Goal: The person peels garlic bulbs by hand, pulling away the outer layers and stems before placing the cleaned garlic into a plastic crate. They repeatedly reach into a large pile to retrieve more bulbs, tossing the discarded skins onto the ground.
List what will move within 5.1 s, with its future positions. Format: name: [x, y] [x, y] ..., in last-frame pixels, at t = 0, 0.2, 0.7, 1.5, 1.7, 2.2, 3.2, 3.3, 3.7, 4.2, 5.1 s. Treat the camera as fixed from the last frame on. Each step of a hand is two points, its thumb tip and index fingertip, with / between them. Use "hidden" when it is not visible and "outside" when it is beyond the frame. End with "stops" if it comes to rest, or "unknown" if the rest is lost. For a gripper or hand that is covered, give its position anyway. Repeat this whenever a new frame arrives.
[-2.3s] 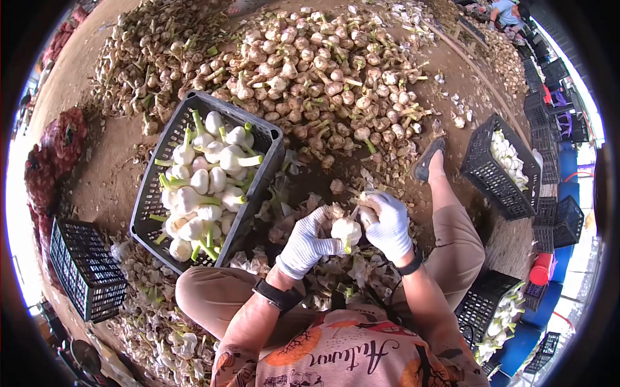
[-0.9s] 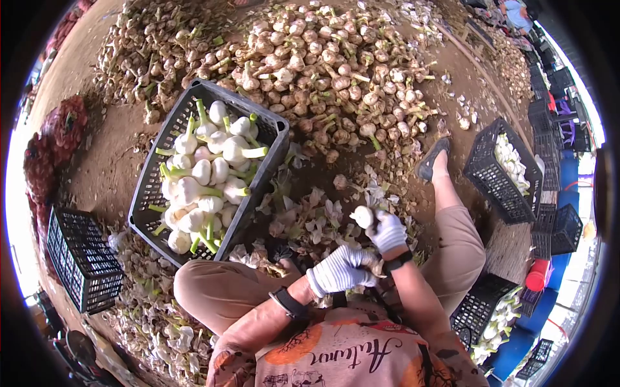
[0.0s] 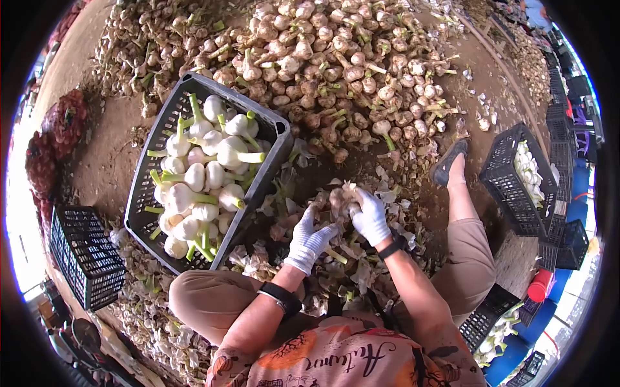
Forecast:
small white garlic bulb with stem: [318, 242] [326, 248] [327, 253] [330, 262] [331, 264] [336, 263] [328, 270] [327, 267] [327, 273] [337, 262] [334, 269]
garlic bulb with green stem: [337, 198] [340, 223] [345, 236] [346, 235] [342, 239] [345, 236] [338, 239] [334, 236] [340, 249] [346, 230] [355, 235]
left hand: [335, 225]/[324, 204] [345, 237]/[335, 208] [359, 253]/[339, 220] [346, 254]/[350, 229] [354, 256]/[342, 230] [357, 254]/[344, 222] [355, 258]/[341, 228] [346, 253]/[339, 226] [326, 250]/[351, 247] [357, 245]/[347, 219] [356, 260]/[361, 253]
right hand: [353, 205]/[351, 188] [357, 233]/[355, 218] [364, 228]/[362, 222] [362, 232]/[357, 223] [365, 241]/[357, 225] [374, 241]/[366, 226] [364, 243]/[361, 230] [356, 239]/[355, 226] [361, 232]/[356, 227] [374, 242]/[370, 231] [369, 235]/[369, 231]

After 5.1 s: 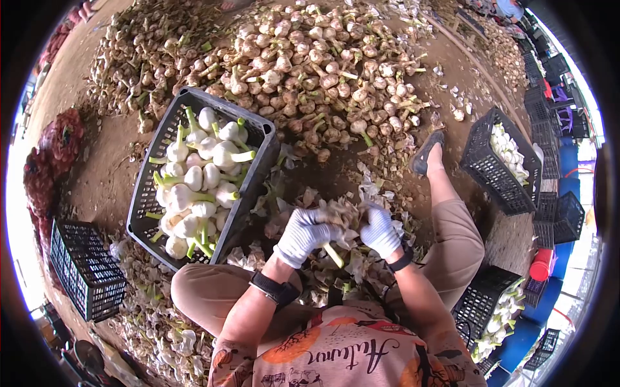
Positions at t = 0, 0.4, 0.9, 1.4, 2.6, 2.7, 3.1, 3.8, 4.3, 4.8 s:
small white garlic bulb with stem: [322, 242] [321, 240] [320, 238] [323, 241] [319, 236] [319, 237] [320, 238] [313, 230] [327, 223] [525, 150]
garlic bulb with green stem: [339, 215] [367, 197] [342, 211] [355, 204] [339, 212] [340, 214] [362, 196] [360, 203] [337, 247] [531, 143]
left hand: [340, 232]/[344, 225] [341, 266]/[332, 257] [335, 219]/[336, 223] [338, 218]/[338, 223] [329, 215]/[331, 215] [329, 217]/[332, 216] [330, 221]/[331, 221] [323, 205]/[323, 196] [326, 197]/[331, 194] [345, 219]/[340, 224]
right hand: [353, 217]/[354, 215] [380, 195]/[377, 190] [351, 220]/[346, 211] [367, 206]/[368, 197] [350, 218]/[348, 209] [351, 216]/[352, 208] [382, 193]/[373, 191] [368, 199]/[359, 194] [347, 232]/[343, 222] [520, 157]/[518, 151]

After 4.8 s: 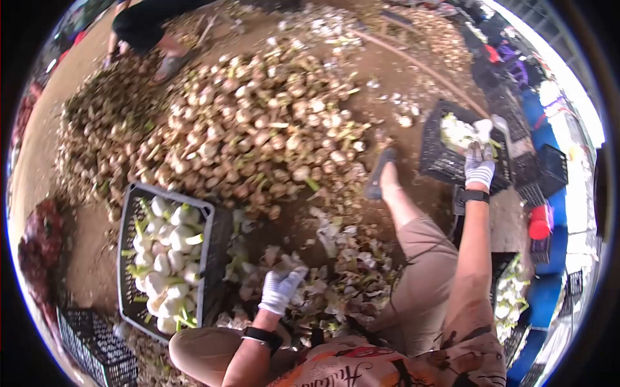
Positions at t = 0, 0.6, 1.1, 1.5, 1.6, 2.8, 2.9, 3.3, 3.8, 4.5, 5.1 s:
garlic bulb with thick green stem: hidden [304, 186] [282, 260] [291, 267] [291, 268] [289, 278] [286, 278] [290, 269] [313, 245] [261, 246] [151, 218]
left hand: [301, 274]/[299, 279] [291, 274]/[286, 262] [289, 273]/[269, 248] [296, 285]/[273, 256] [296, 286]/[276, 258] [271, 275]/[277, 266] [263, 268]/[278, 267] [265, 266]/[275, 260] [247, 286]/[240, 273] [291, 289]/[285, 280] [289, 280]/[284, 275]
right hand: [475, 147]/[472, 141] [299, 194]/[294, 183] [302, 245]/[288, 256] [291, 259]/[288, 250] [293, 260]/[288, 252] [292, 276]/[277, 261] [292, 272]/[276, 262] [287, 274]/[285, 261] [325, 237]/[322, 239] [263, 243]/[255, 246] [311, 200]/[312, 182]

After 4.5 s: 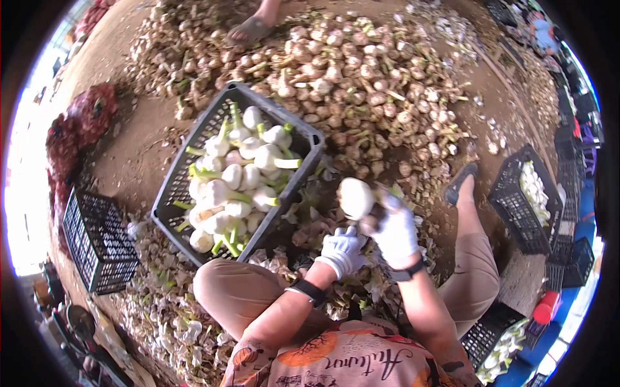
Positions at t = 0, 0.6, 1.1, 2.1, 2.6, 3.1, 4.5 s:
garlic bulb with thick green stem: [355, 197] [242, 124] stops
garlic bulb with short green stem: [405, 169] [403, 168] [353, 208] [365, 228] [359, 221] [353, 226] [384, 217]
left hand: [358, 251]/[356, 240] [364, 241]/[360, 234] [359, 216]/[351, 198] [368, 240]/[370, 216] [365, 230]/[364, 208] [362, 225]/[359, 210] [380, 241]/[371, 233]
right hand: [387, 192]/[372, 192] [399, 177]/[406, 161] [383, 214]/[383, 194] [384, 215]/[377, 210] [383, 224]/[381, 211] [382, 231]/[374, 216] [409, 215]/[402, 216]

